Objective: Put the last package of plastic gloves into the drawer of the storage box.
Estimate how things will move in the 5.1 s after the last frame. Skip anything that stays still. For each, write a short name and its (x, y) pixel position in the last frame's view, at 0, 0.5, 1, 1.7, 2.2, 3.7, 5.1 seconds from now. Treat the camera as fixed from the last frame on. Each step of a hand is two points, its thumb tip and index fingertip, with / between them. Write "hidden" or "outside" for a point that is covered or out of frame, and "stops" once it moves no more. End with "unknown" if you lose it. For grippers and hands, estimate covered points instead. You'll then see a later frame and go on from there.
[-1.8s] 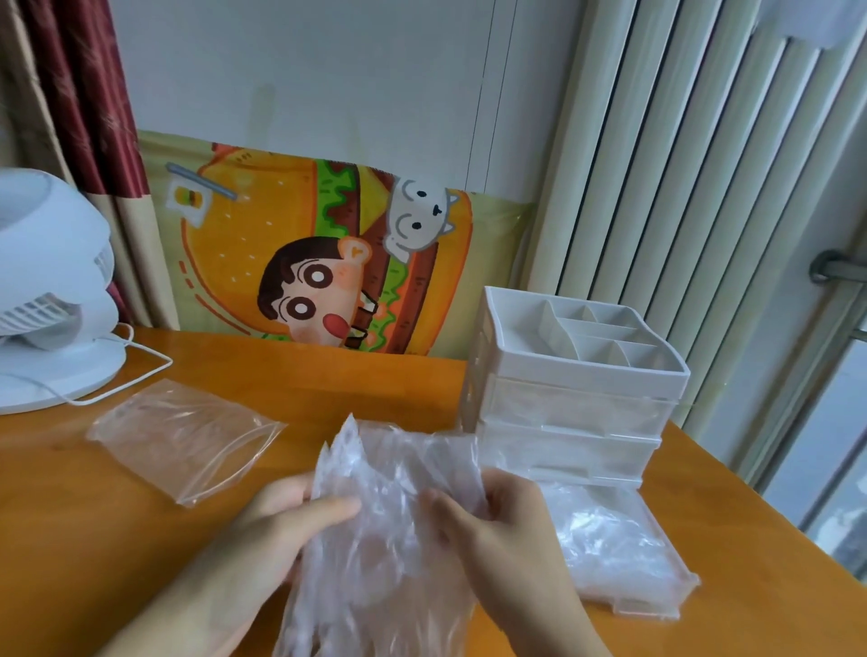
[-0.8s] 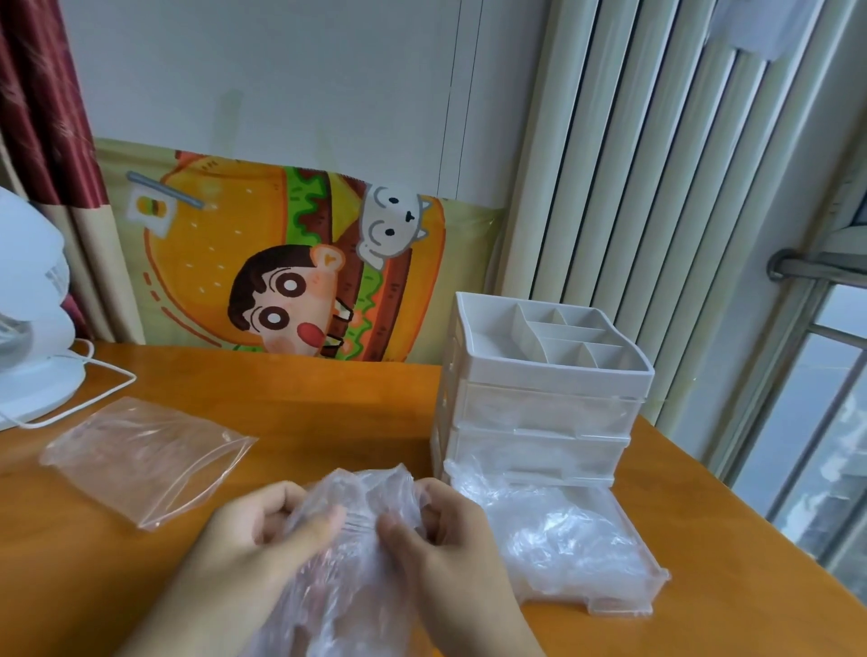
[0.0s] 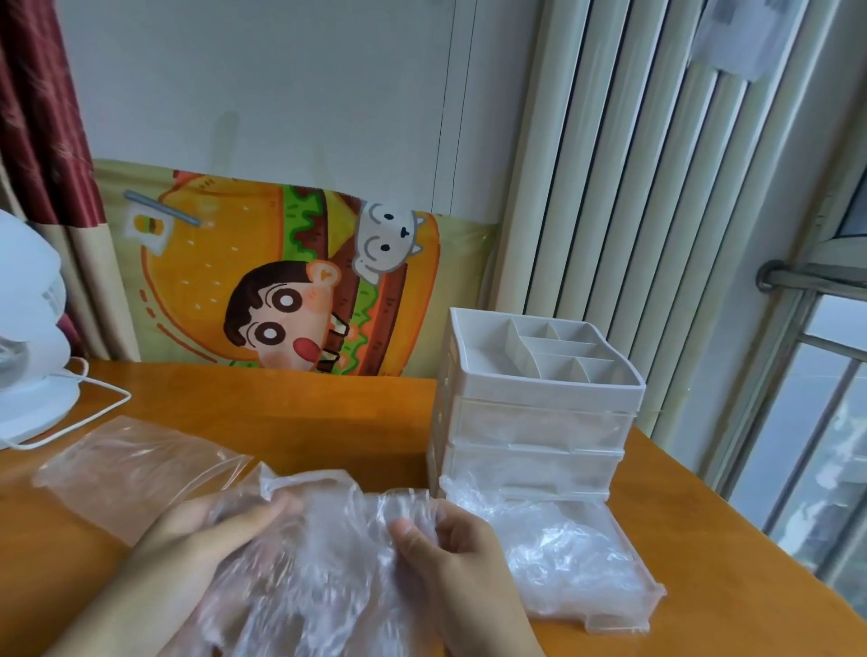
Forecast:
bunch of clear plastic gloves: (322, 572) (352, 580) (357, 594) (374, 589) (324, 576) (574, 538) (532, 546)
left hand: (317, 504)/(304, 516) (350, 528)/(338, 535) (333, 529)/(313, 576) (340, 552)/(319, 566) (299, 519)/(297, 555) (595, 454)/(617, 426) (540, 549)/(517, 542)
right hand: (383, 529)/(391, 551) (402, 509)/(419, 555) (416, 484)/(348, 514) (420, 490)/(416, 501) (334, 603)/(350, 541) (616, 483)/(626, 507) (538, 560)/(530, 497)

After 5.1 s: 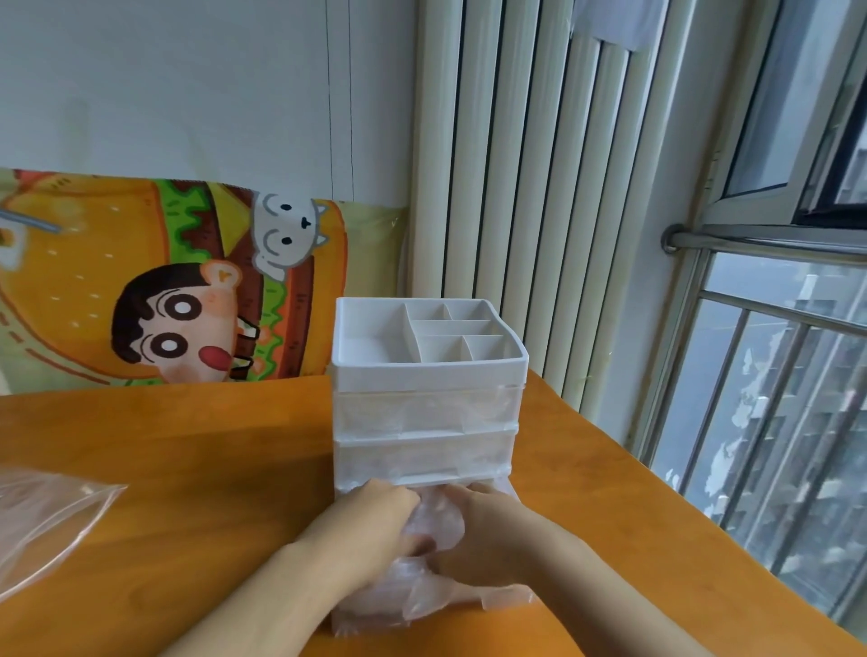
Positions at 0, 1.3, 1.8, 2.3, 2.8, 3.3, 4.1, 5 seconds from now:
bunch of clear plastic gloves: (427, 535) (433, 531) (403, 526) (438, 518) (433, 510) (430, 525) (428, 530) (445, 527)
translucent plastic drawer: (433, 569) (433, 569) (433, 569) (433, 569) (433, 569) (433, 569) (441, 559) (447, 555)
left hand: (433, 536)/(412, 533) (395, 549)/(398, 540) (421, 558)/(431, 560) (428, 546)/(423, 547) (411, 519)/(418, 535) (404, 515)/(411, 529) (450, 578)/(447, 551) (413, 515)/(413, 500)
right hand: (428, 549)/(428, 484) (431, 564)/(450, 512) (414, 560)/(455, 491) (467, 517)/(467, 525) (408, 551)/(407, 488) (448, 511)/(438, 475) (479, 549)/(468, 549) (472, 564)/(466, 534)

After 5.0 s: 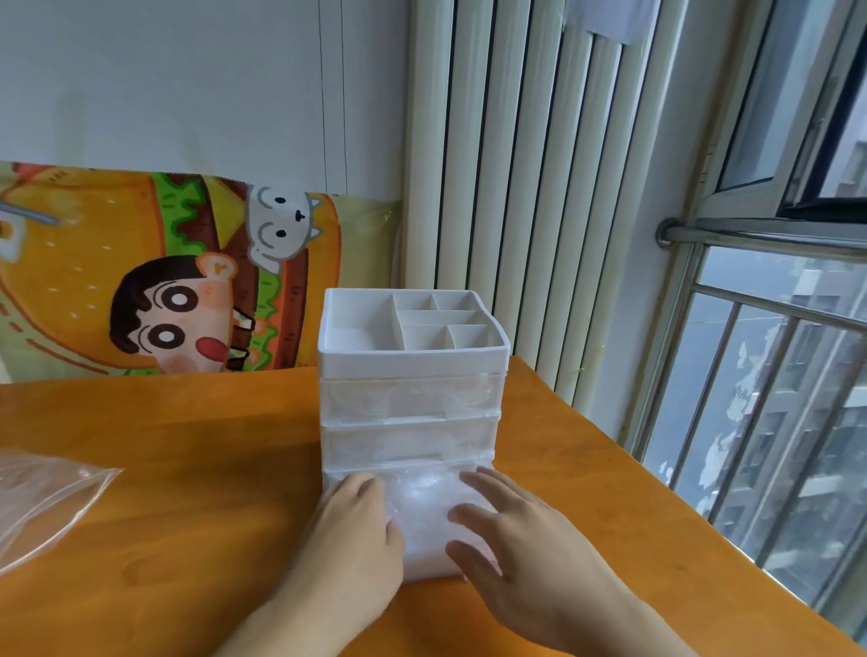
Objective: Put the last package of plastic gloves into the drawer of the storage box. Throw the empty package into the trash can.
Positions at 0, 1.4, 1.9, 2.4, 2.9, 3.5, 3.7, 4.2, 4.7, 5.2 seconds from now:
bunch of clear plastic gloves: (424, 507) (391, 559) (404, 557) (403, 558) (406, 560) (409, 563) (398, 562) hidden hidden hidden
translucent plastic drawer: (423, 531) (391, 581) (401, 579) (400, 577) (403, 574) (405, 578) (398, 580) (397, 558) stops
empty clear zip bag: (33, 504) (33, 504) (33, 504) (33, 504) (33, 504) (33, 504) (33, 504) (33, 504) (33, 504) (145, 590)
left hand: (394, 495)/(395, 482) (391, 647)/(436, 601) (406, 651)/(385, 605) (427, 567)/(406, 558) (371, 627)/(403, 582) (356, 588)/(371, 599) (337, 597)/(308, 564) (341, 555)/(304, 527) (90, 508)/(107, 455) (118, 619)/(81, 641)
right hand: (448, 541)/(445, 514) (460, 637)/(445, 574) (425, 623)/(398, 558) (435, 618)/(423, 569) (429, 563)/(450, 602) (482, 566)/(464, 568) (482, 566)/(514, 507) (459, 536)/(483, 504) (489, 556)/(489, 513) (514, 561)/(509, 525)

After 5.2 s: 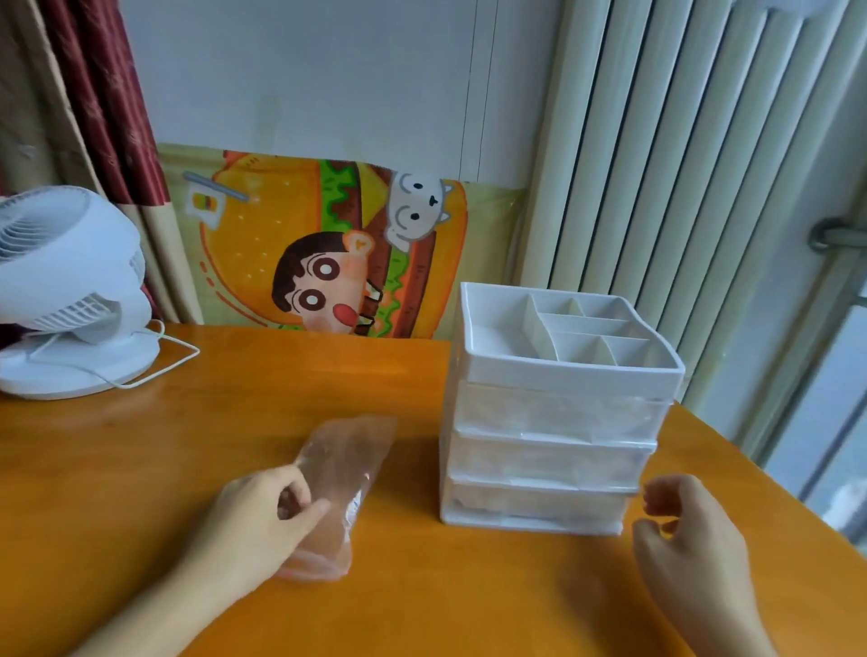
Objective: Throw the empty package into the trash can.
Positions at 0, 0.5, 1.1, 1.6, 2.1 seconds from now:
empty clear zip bag: (335, 490) (459, 588) outside outside outside
left hand: (325, 504)/(306, 512) outside/(524, 625) unknown
right hand: (643, 533)/(642, 499) (507, 608)/(498, 538) outside outside outside

